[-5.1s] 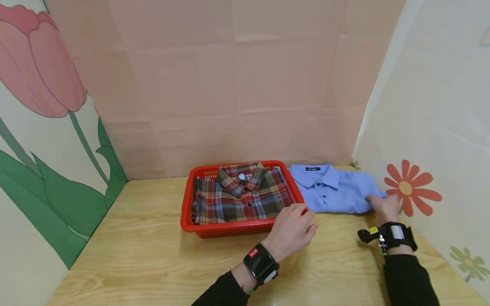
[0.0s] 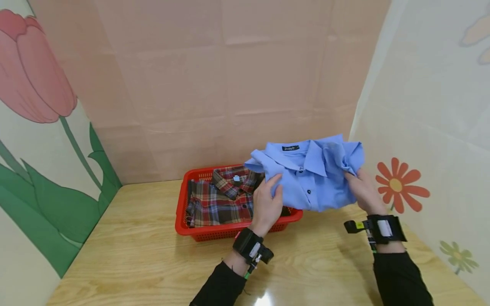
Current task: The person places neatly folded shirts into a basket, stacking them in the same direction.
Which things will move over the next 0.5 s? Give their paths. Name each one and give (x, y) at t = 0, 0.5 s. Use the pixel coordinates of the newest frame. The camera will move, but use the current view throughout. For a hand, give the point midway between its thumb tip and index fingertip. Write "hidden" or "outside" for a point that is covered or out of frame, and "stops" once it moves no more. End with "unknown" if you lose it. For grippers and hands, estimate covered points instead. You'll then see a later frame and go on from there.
light blue folded shirt: (308, 173) (293, 174)
left hand: (295, 179) (269, 179)
right hand: (359, 165) (345, 165)

